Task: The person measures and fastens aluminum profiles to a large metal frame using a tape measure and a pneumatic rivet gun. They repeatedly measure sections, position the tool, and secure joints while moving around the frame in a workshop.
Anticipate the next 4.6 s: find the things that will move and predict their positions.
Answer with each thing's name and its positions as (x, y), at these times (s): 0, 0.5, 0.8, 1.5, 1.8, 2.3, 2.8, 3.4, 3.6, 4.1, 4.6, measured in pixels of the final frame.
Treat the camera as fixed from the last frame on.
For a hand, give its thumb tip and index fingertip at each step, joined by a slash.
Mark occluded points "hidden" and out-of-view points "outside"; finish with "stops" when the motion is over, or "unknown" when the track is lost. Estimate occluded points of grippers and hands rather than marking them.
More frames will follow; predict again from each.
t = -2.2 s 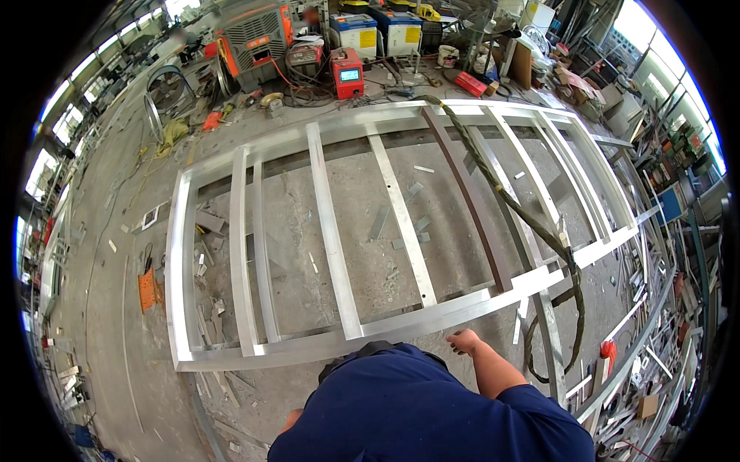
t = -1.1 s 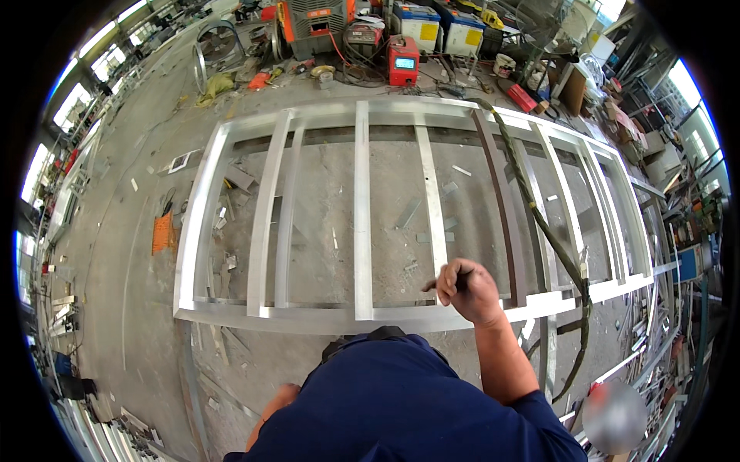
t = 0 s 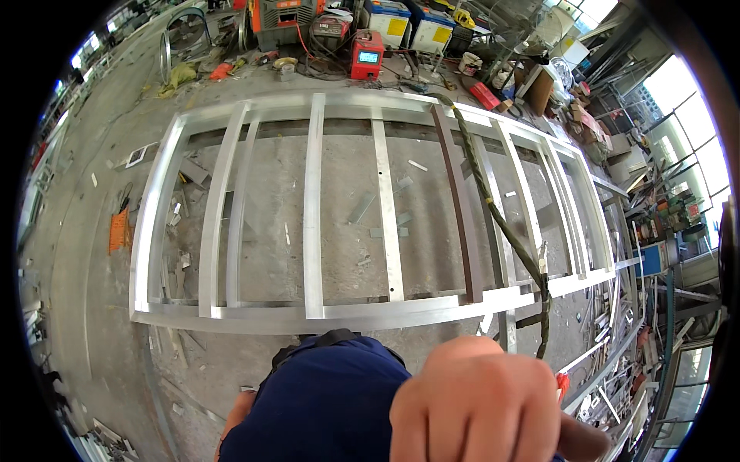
left hand: (261, 397)/(261, 398) (264, 404)/(265, 406) (265, 410)/(266, 412) (268, 421)/(271, 423) (243, 396)/(246, 399) (203, 381)/(205, 383) (207, 374)/(209, 381) (211, 357)/(208, 363) (217, 357)/(217, 363) (256, 386)/(255, 385) (307, 310)/(301, 313)
right hand: (624, 419)/(510, 456) (399, 342)/(409, 335) (414, 332)/(418, 336) (408, 316)/(410, 321) (399, 331)/(404, 333) (333, 330)/(340, 331) (352, 353)/(357, 356) (365, 389)/(370, 392) (378, 403)/(381, 404) (448, 381)/(446, 384) (476, 387)/(473, 390)

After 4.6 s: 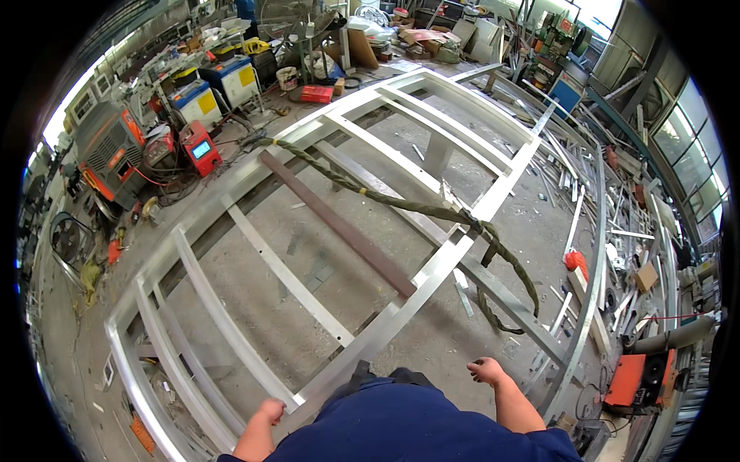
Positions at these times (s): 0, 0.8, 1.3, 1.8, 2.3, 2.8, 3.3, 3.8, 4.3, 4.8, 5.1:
silver welding gun with hose: (451, 199) (447, 197) (448, 206) (379, 328) (179, 459) (158, 430) (184, 410) (198, 411) (189, 420) stops
left hand: (285, 406)/(283, 412) (355, 431)/(357, 438) (407, 445)/(409, 448) outside outside outside outside outside outside outside outside
right hand: (469, 366)/(472, 368) (455, 222)/(463, 206) (453, 218)/(452, 209) (394, 338)/(393, 329) outside (167, 445)/(162, 432) (186, 424)/(193, 412) (200, 426)/(206, 415) (184, 446)/(187, 437) outside outside

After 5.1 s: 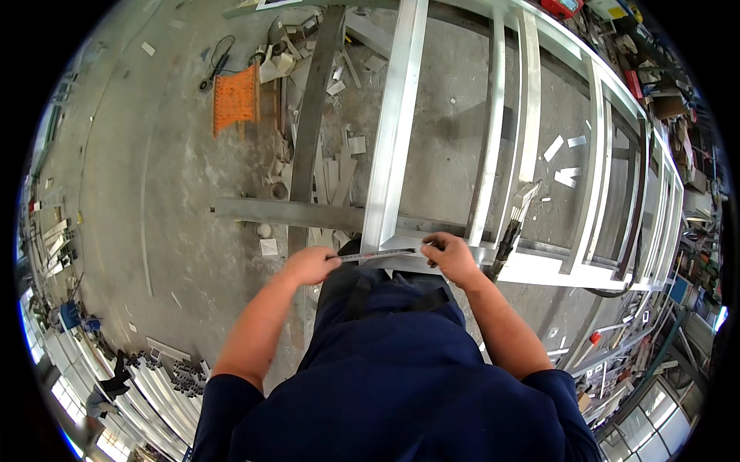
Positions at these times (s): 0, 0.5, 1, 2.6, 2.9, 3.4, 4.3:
red tape measure: (330, 259) (318, 248) (309, 241) stops
left hand: (337, 263)/(334, 264) (307, 227)/(300, 229) (323, 229)/(318, 231) (322, 228)/(318, 230) (321, 226)/(316, 229) (321, 227)/(315, 231) (321, 231)/(317, 234)
right hand: (424, 248)/(425, 244) (456, 278)/(456, 279) (452, 277)/(456, 276) (370, 211)/(406, 191) (368, 211)/(405, 190) (368, 211)/(405, 191) (370, 199)/(401, 186)

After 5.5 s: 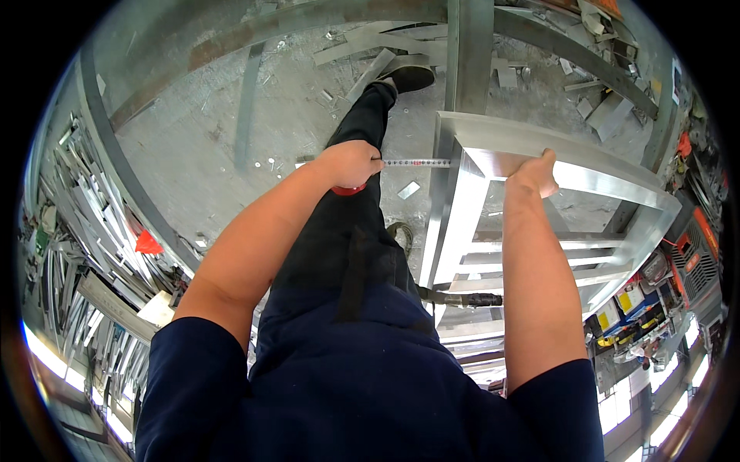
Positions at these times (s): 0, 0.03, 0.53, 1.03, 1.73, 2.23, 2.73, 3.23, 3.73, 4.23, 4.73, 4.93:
red tape measure: (348, 187) (349, 188) (345, 187) (373, 126) (678, 386) (631, 201) (453, 39) (352, 6) (435, 15) (448, 55) stops
left hand: (380, 165)/(367, 169) (381, 165)/(368, 170) (379, 164)/(367, 169) (406, 102)/(393, 99) (670, 432)/(683, 378) unknown

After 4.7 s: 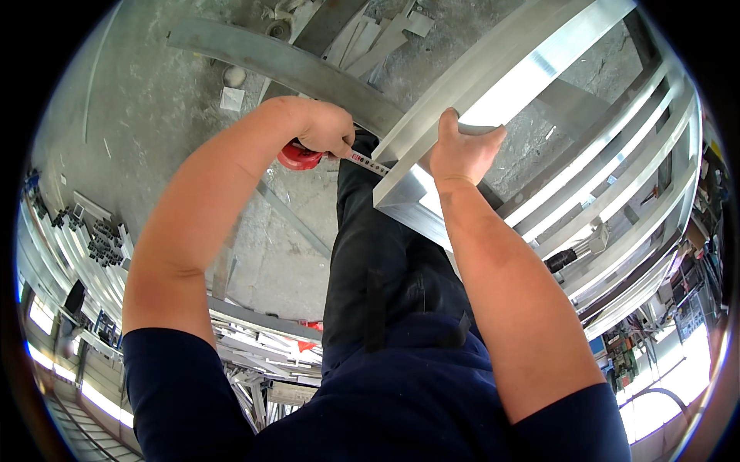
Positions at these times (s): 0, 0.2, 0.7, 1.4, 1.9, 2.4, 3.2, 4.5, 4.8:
red tape measure: (299, 155) (299, 155) (303, 147) (298, 141) (303, 140) (301, 140) hidden (302, 62) (302, 62)
left hand: (346, 155)/(330, 156) (346, 156)/(331, 156) (349, 150)/(334, 150) (345, 147)/(332, 147) (350, 147)/(336, 148) (348, 149)/(334, 147) (330, 38)/(308, 26) (428, 137)/(388, 146) (436, 132)/(393, 143)
right hand: (452, 112)/(492, 123) (452, 112)/(490, 123) (452, 112)/(490, 123) (449, 112)/(495, 122) (449, 112)/(495, 122) (449, 111)/(496, 122) (446, 116)/(491, 127) (594, 252)/(600, 253) (577, 233)/(582, 238)

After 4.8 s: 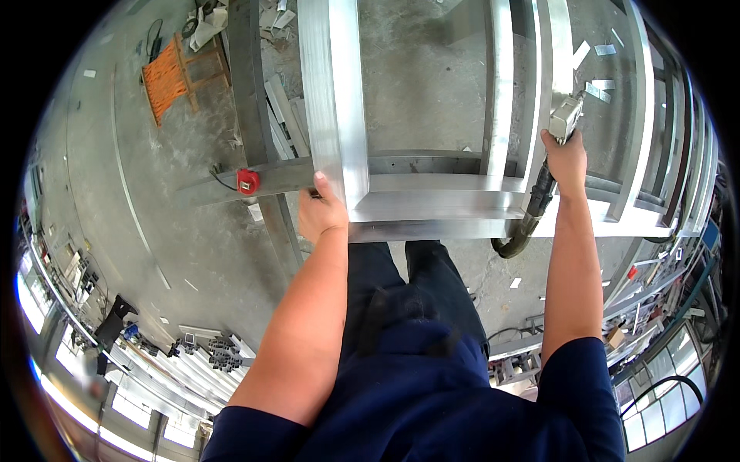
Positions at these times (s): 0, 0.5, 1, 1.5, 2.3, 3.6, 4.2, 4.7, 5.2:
silver welding gun with hose: (564, 120) (542, 204) (447, 194) (430, 197) (427, 200) (479, 221) (563, 270) (582, 317) (597, 300)
left hand: (320, 173)/(318, 195) (315, 175)/(312, 197) (316, 174)/(312, 197) (319, 174)/(315, 198) (316, 174)/(308, 194) (317, 170)/(310, 193) (317, 171)/(313, 192) (309, 169)/(306, 183) (364, 256)/(325, 255)
right hand: (546, 132)/(564, 131) (514, 222)/(520, 198) (439, 206)/(430, 203) (419, 209)/(417, 213) (413, 215)/(414, 220) (465, 239)/(462, 225) (547, 288)/(547, 280) (565, 326)/(568, 320) (584, 308)/(581, 309)

